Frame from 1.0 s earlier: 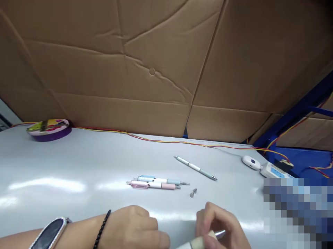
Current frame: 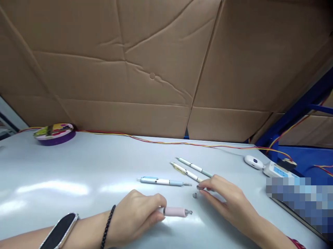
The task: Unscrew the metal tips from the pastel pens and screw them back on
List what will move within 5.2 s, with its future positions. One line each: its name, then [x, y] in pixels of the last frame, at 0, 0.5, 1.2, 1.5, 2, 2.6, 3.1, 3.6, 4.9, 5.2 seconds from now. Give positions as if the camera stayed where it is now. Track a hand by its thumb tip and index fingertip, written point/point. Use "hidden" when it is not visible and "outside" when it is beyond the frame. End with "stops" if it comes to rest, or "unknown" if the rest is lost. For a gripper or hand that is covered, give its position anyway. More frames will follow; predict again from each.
metal pen tip: [199, 187] [196, 209] [189, 213] [190, 217] [191, 217] [192, 215] [191, 218] stops
left hand: [162, 213]/[162, 213] [167, 211]/[163, 213] [169, 211]/[160, 216] [170, 215]/[164, 218] stops
right hand: [204, 191]/[199, 192] [200, 213]/[196, 213] [192, 216]/[189, 215] [195, 216]/[191, 221] [192, 221]/[189, 223] [193, 218]/[186, 212] [193, 221]/[192, 222] [192, 221]/[189, 225] [190, 227]/[191, 225] [192, 235]/[195, 230]

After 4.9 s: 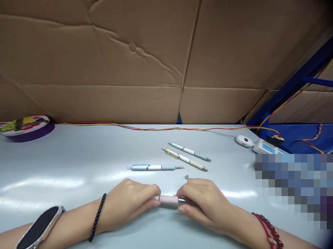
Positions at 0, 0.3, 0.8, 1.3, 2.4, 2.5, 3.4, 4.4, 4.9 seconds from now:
pastel pink pen: [157, 199] [156, 199] [156, 201] [154, 201] [155, 203] [156, 203] [157, 219] [187, 154] [186, 157]
metal pen tip: [182, 201] [182, 201] [183, 203] [182, 204] [183, 206] [187, 201] [190, 206] hidden hidden
left hand: [159, 200]/[156, 204] [160, 200]/[156, 203] [159, 202]/[156, 204] [161, 203]/[157, 204] [160, 204]/[158, 205] [161, 220]/[166, 203] outside/[130, 240] [148, 190]/[159, 187] [148, 189]/[160, 185]
right hand: [180, 209]/[183, 205] [182, 216]/[187, 209] [175, 213]/[174, 197] [179, 218]/[183, 204] [174, 213]/[172, 207] [174, 205]/[176, 201] [174, 216]/[179, 208] [200, 158]/[199, 160] [199, 159]/[196, 162]

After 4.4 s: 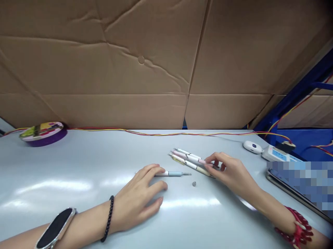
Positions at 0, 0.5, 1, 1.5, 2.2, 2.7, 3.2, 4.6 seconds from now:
pastel blue pen: [163, 174] [163, 173] [163, 181] [165, 189] [168, 194] [170, 196] stops
metal pen tip: [194, 184] [194, 184] [196, 182] [213, 185] [204, 191] [201, 195] [202, 197] [200, 198]
left hand: [156, 196]/[166, 193] [156, 195]/[167, 191] [159, 183]/[158, 187] [155, 188]/[158, 194] [159, 192]/[160, 198] [160, 194]/[161, 200] stops
right hand: [207, 164]/[205, 166] [206, 165]/[203, 169] [201, 183]/[197, 184] [211, 187]/[209, 185] [202, 192]/[199, 191] [200, 195]/[198, 196] [198, 202]/[195, 188] [199, 201]/[195, 198]

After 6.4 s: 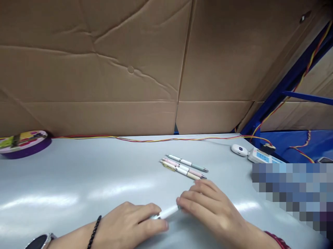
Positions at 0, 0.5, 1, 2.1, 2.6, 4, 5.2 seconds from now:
pastel yellow pen: [183, 172] [183, 172] [183, 172] [181, 171] [178, 176] [175, 184] [176, 184]
pastel pink pen: [184, 168] [184, 168] [184, 168] [182, 168] [179, 173] [175, 180] [176, 179]
pastel blue pen: [169, 212] [186, 160] [192, 158] [185, 164] [181, 169] [176, 175] [177, 173]
pastel green pen: [186, 163] [186, 163] [186, 163] [186, 161] [183, 166] [176, 171] [177, 168]
left hand: outside/[166, 233] [147, 217]/[161, 198] [145, 218]/[161, 208] [144, 216]/[160, 210] [145, 216]/[161, 211] [147, 216]/[155, 225] [148, 216]/[157, 223]
right hand: [192, 204]/[180, 205] [196, 163]/[193, 164] [198, 161]/[197, 164] [190, 170]/[188, 159] [190, 180]/[184, 163] [187, 182]/[181, 182] [187, 181]/[181, 165]

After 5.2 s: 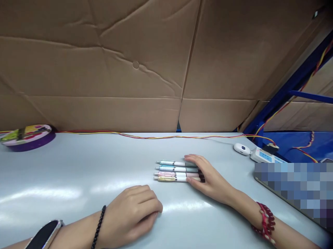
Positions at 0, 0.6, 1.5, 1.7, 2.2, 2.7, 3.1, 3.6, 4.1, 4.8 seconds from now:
pastel yellow pen: [180, 179] [180, 178] [180, 180] [179, 180] [179, 180] [179, 181] [178, 183] [173, 186] [172, 185] [166, 172]
pastel pink pen: [180, 175] [180, 174] [180, 176] [179, 176] [179, 176] [179, 177] [178, 178] [173, 182] [171, 180] [166, 169]
pastel blue pen: [180, 169] [180, 170] [180, 171] [180, 171] [179, 172] [179, 173] [178, 174] [173, 177] [171, 176] [166, 165]
pastel green pen: [181, 164] [181, 165] [181, 167] [180, 167] [180, 167] [180, 168] [178, 169] [173, 172] [171, 171] [163, 159]
metal pen tip: hidden hidden hidden hidden hidden hidden hidden hidden [193, 177] [187, 168]
metal pen tip: hidden hidden hidden hidden hidden hidden hidden hidden [193, 173] [186, 164]
left hand: [153, 209]/[161, 216] [152, 209]/[161, 217] [153, 209]/[161, 217] [152, 210]/[160, 217] [152, 210]/[160, 218] [152, 209]/[160, 217] [151, 188]/[160, 180] [157, 190]/[158, 174] [155, 190]/[155, 176] [152, 173]/[149, 162]
right hand: [190, 177]/[184, 161] [189, 175]/[185, 173] [188, 176]/[182, 173] [189, 176]/[182, 169] [189, 175]/[182, 173] [190, 176]/[182, 175] [189, 176]/[181, 176] [183, 179]/[176, 180] [192, 183]/[185, 167] [189, 165]/[185, 160]

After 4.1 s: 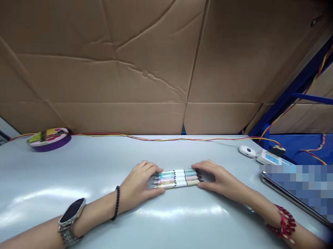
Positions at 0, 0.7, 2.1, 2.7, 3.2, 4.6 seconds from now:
pastel yellow pen: [178, 185] [173, 173] [167, 202] [168, 201] stops
pastel pink pen: [178, 180] [173, 169] [173, 173] stops
pastel blue pen: [177, 176] [173, 166] stops
pastel green pen: [177, 172] [169, 160] stops
metal pen tip: [199, 178] [192, 169] [193, 171] stops
metal pen tip: [199, 174] [191, 165] stops
metal pen tip: hidden [193, 172] [191, 200] [190, 198] [190, 198] [195, 195]
left hand: [163, 189]/[163, 175] [159, 173]/[157, 163] [171, 201]/[159, 212] [171, 198]/[164, 205] [170, 198]/[163, 204] [170, 203]/[162, 206]
right hand: [198, 183]/[191, 167] [195, 166]/[190, 161] [193, 206]/[190, 199] [191, 193]/[191, 201] [188, 198]/[191, 201] [195, 198]/[191, 197]

